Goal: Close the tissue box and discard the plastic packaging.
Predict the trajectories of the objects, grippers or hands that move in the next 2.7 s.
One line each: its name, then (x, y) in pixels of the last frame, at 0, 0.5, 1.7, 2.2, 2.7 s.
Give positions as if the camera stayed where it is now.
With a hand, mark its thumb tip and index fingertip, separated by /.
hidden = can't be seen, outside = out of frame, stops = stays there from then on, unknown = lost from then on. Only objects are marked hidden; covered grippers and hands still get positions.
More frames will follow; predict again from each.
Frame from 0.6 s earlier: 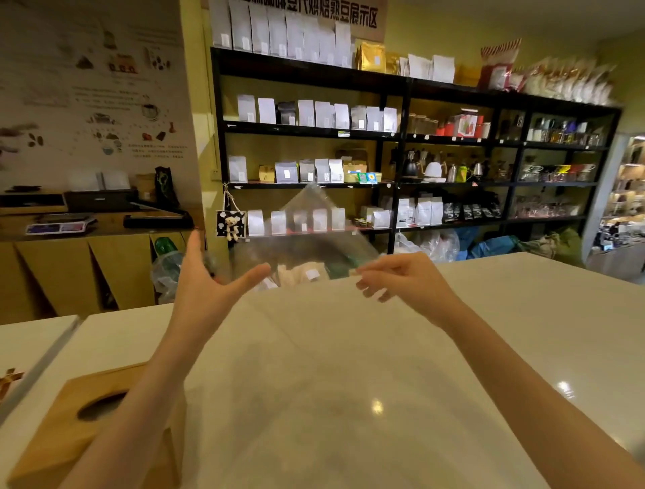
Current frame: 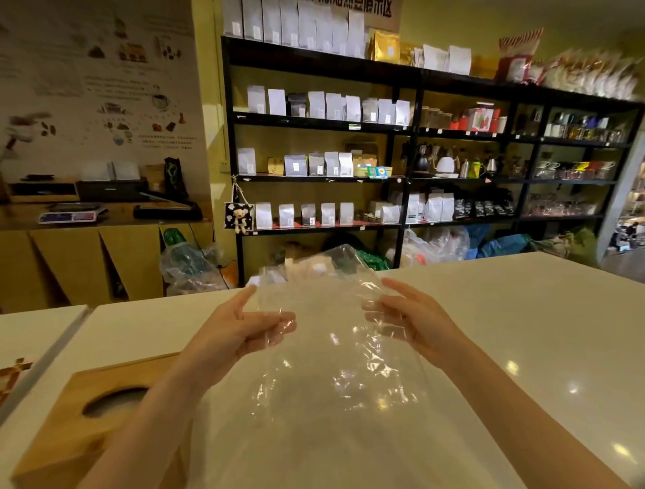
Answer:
clear plastic packaging bag: (333, 348) (333, 375) hidden outside outside
left hand: (284, 321)/(268, 280) (295, 332)/(287, 314) unknown
right hand: (379, 295)/(373, 279) (379, 328)/(369, 302) outside outside outside

